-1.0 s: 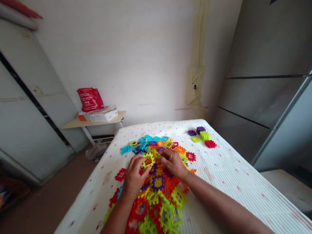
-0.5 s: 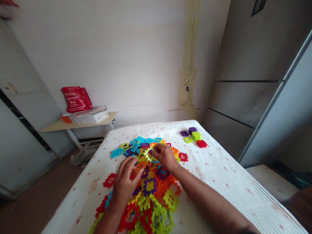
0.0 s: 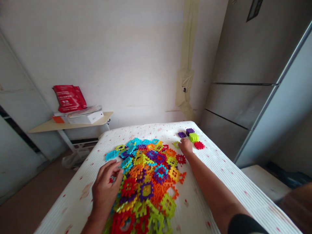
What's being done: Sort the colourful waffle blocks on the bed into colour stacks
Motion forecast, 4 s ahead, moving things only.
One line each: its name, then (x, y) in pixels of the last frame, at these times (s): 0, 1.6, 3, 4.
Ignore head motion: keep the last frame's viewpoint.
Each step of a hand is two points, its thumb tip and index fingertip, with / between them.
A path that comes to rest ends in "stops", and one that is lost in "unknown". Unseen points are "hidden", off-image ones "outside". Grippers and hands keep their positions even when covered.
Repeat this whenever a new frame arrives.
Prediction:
lime green waffle block: (140, 159) (140, 159) (135, 170) (194, 137)
left hand: (121, 171)/(120, 164) (123, 172)/(124, 166) (128, 173)/(127, 166) (125, 171)/(123, 164)
right hand: (181, 144)/(181, 144) (163, 149)/(160, 148) (133, 172)/(136, 163) (185, 143)/(189, 142)

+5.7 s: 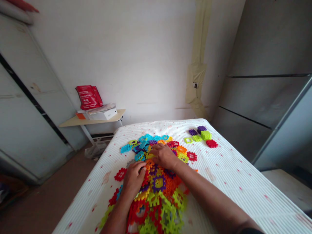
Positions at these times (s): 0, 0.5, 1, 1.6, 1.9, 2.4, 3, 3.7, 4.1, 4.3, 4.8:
lime green waffle block: (150, 155) (151, 157) (180, 134) (197, 137) stops
left hand: (144, 168)/(147, 165) (145, 168)/(147, 165) (145, 168)/(147, 165) (145, 168)/(147, 165) (145, 167)/(147, 165) (145, 168)/(147, 165) (144, 168)/(147, 165) (142, 158)/(140, 154) (140, 155)/(140, 153) (137, 154)/(138, 149) (138, 160)/(139, 145)
right hand: (153, 158)/(151, 155) (152, 161)/(153, 157) (180, 137)/(182, 135) (187, 143)/(191, 140) (188, 144)/(192, 141) (188, 142)/(191, 141) (187, 142)/(191, 140) (183, 141)/(184, 145) stops

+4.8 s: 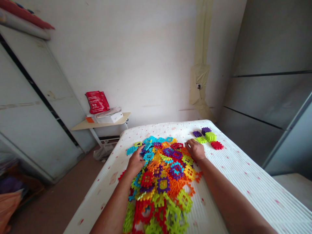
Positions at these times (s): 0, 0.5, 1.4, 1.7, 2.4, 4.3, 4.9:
lime green window waffle block: hidden (143, 153) (150, 156) (154, 155) (203, 149) (210, 136) (211, 135)
light blue window waffle block: (149, 157) (148, 158) (159, 165) stops
left hand: (143, 161)/(144, 147) (142, 162)/(146, 147) (146, 158)/(144, 148) (150, 158)/(147, 147) (111, 166)/(102, 163) (115, 169)/(110, 166) (132, 149)/(134, 144)
right hand: (187, 143)/(188, 146) (186, 143)/(188, 147) (165, 152)/(164, 151) (154, 164)/(155, 148) (209, 152)/(198, 145) (202, 142)/(203, 142) (198, 143)/(197, 142)

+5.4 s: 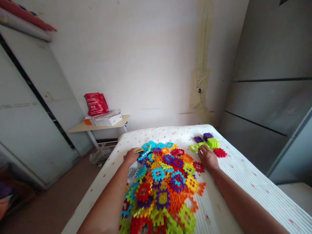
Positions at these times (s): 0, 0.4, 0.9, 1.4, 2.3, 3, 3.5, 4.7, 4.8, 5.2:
lime green open-frame waffle block: (139, 152) (140, 152) (138, 157) (144, 169) (153, 179) (205, 157) (205, 154) (194, 147) stops
right hand: (199, 150)/(197, 151) (199, 151)/(198, 151) (200, 151)/(198, 152) (200, 154)/(198, 155) (157, 189)/(155, 172) (208, 161)/(208, 157) (205, 158)/(206, 153) (194, 150)/(197, 148) (194, 148)/(197, 147) (204, 150)/(203, 155)

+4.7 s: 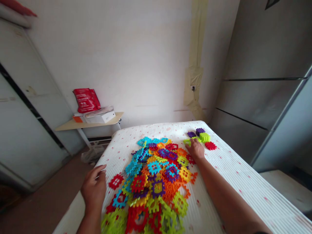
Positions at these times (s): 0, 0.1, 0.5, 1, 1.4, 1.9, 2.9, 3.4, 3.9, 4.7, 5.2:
lime green open-frame waffle block: (145, 144) (145, 144) (145, 144) (143, 140) (141, 137) (151, 154) (197, 149) (197, 150) (189, 139) stops
left hand: (104, 170)/(106, 166) (111, 165)/(113, 161) (144, 146)/(144, 147) (141, 144)/(140, 144) (137, 139)/(138, 139) (146, 162)/(145, 161) unknown
right hand: (187, 144)/(190, 142) (188, 142)/(190, 142) (196, 143)/(195, 149) (196, 143)/(195, 149) (196, 144)/(195, 149) (165, 154)/(164, 154) (195, 150)/(201, 149) (198, 153)/(201, 151) (188, 143)/(191, 141) (186, 143)/(187, 141) (180, 164)/(182, 156)

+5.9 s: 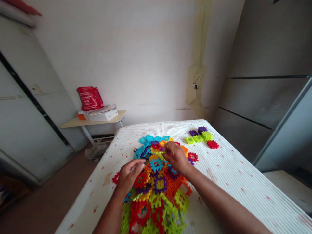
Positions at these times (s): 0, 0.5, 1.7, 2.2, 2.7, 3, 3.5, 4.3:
lime green window waffle block: (160, 155) (148, 163) (198, 137) stops
purple waffle block: (165, 151) (165, 151) (165, 151) (165, 151) (165, 151) (165, 151) (165, 150) (193, 129)
left hand: (142, 164)/(144, 162) (142, 164)/(142, 168) (135, 160)/(135, 159) stops
right hand: (165, 154)/(166, 155) (155, 166)/(151, 165) (196, 138)/(199, 137) (197, 139)/(199, 139) (198, 140)/(199, 139) (190, 137)/(189, 136) (161, 153)/(167, 149) (191, 130)/(194, 127)

